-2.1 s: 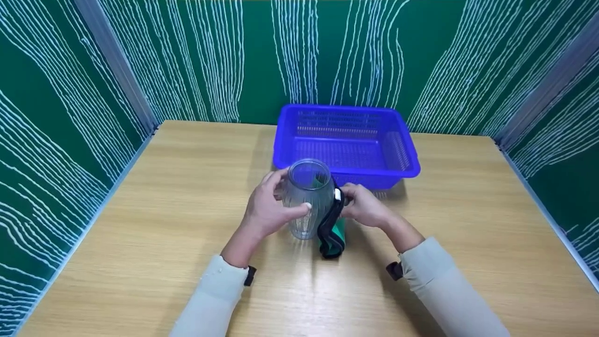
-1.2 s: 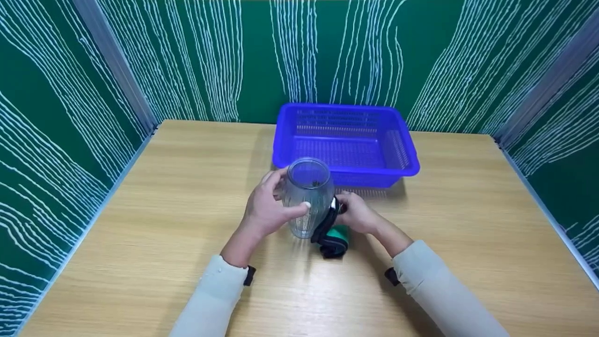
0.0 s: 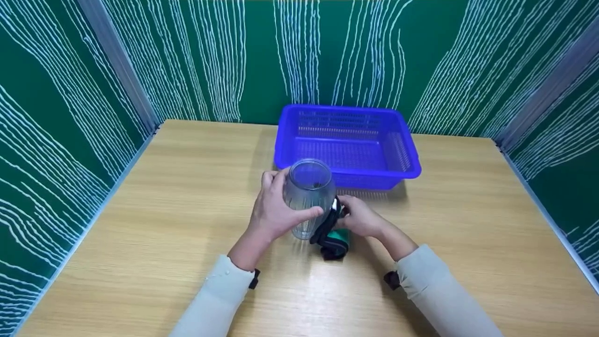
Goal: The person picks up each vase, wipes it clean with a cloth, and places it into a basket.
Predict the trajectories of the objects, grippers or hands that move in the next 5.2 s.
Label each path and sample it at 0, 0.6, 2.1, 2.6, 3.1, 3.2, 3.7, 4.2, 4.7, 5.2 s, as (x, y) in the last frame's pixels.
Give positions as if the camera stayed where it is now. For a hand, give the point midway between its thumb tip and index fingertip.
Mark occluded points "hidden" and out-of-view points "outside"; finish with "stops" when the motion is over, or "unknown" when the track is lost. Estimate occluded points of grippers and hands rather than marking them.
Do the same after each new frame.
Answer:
green cloth with black trim: (332, 232) (333, 225) (342, 206) (343, 199) (337, 199) (336, 200) (336, 201) (337, 202) (338, 205) (338, 212)
right hand: (341, 217) (344, 210) (348, 190) (345, 176) (342, 174) (342, 174) (344, 172) (346, 175) (345, 185) (347, 196)

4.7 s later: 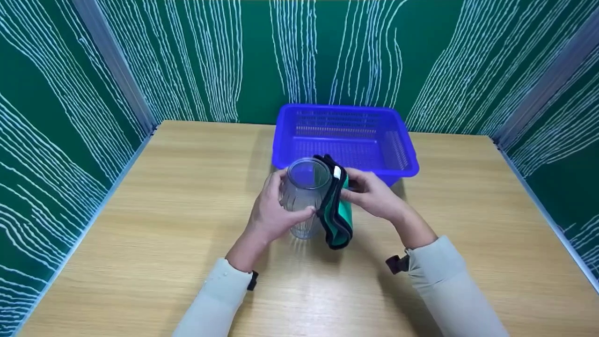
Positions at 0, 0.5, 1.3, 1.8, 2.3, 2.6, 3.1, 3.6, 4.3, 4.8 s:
green cloth with black trim: (336, 204) (336, 211) (333, 228) (332, 234) (332, 235) (332, 234) (333, 232) (333, 223) (337, 210) (338, 204)
right hand: (343, 184) (345, 195) (341, 207) (340, 216) (341, 217) (340, 215) (340, 213) (343, 205) (348, 194) (348, 184)

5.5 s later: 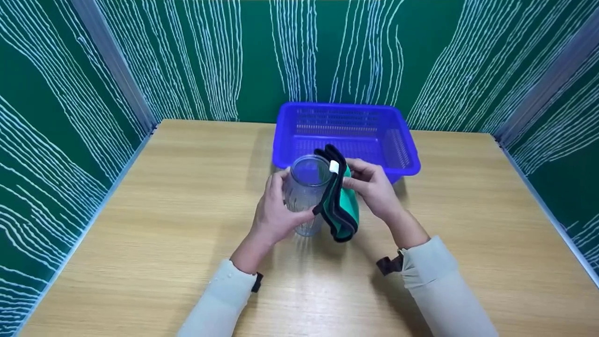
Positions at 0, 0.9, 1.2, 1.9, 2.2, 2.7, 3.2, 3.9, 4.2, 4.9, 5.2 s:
green cloth with black trim: (339, 196) (337, 195) (338, 195) (337, 196) (337, 198) (337, 201) (338, 206) (335, 221) (336, 227) (335, 233) (335, 233)
right hand: (349, 170) (347, 167) (348, 169) (347, 169) (348, 174) (347, 177) (347, 181) (343, 201) (343, 206) (344, 214) (344, 215)

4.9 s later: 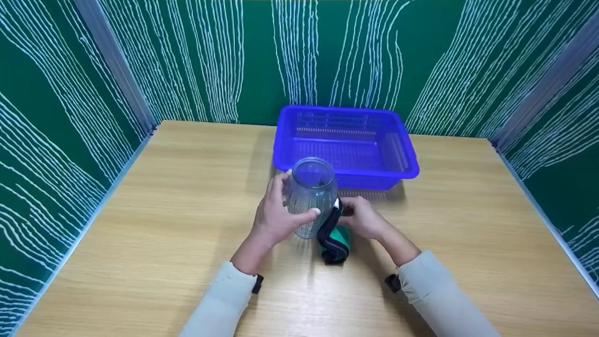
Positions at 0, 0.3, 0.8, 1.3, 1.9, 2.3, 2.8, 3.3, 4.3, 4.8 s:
green cloth with black trim: (334, 235) (334, 235) (334, 234) (334, 224) (335, 213) (336, 206) (337, 200) (337, 201) (337, 209) (337, 215)
right hand: (343, 216) (343, 217) (343, 214) (346, 205) (348, 194) (350, 182) (349, 169) (348, 175) (346, 191) (346, 197)

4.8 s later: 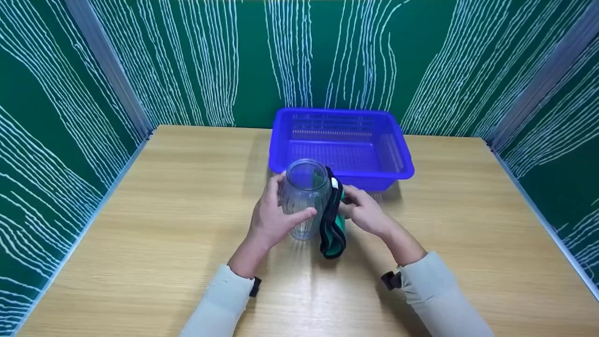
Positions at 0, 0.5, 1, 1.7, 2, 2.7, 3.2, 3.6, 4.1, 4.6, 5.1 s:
green cloth with black trim: (333, 216) (332, 227) (332, 231) (332, 236) (331, 236) (330, 236) (329, 237) (330, 236) (332, 231) (331, 220) (335, 210)
right hand: (342, 199) (339, 204) (340, 211) (338, 217) (338, 219) (337, 220) (336, 220) (336, 218) (340, 207) (344, 199) (348, 187)

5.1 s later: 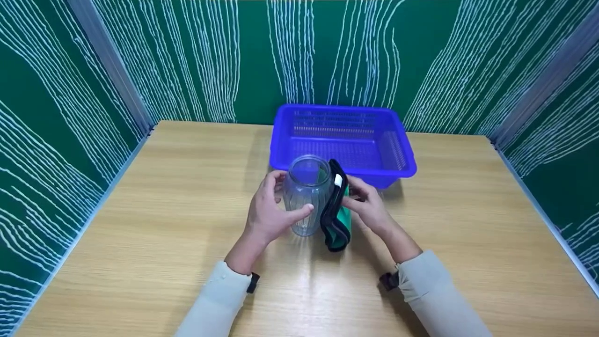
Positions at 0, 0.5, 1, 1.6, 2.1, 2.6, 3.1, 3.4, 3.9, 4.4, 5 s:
green cloth with black trim: (336, 208) (334, 199) (331, 200) (328, 203) (328, 205) (328, 206) (328, 209) (328, 211) (329, 216) (327, 230) (326, 234)
right hand: (350, 185) (346, 173) (344, 170) (340, 173) (338, 179) (337, 184) (338, 189) (339, 191) (338, 199) (337, 209) (334, 220)

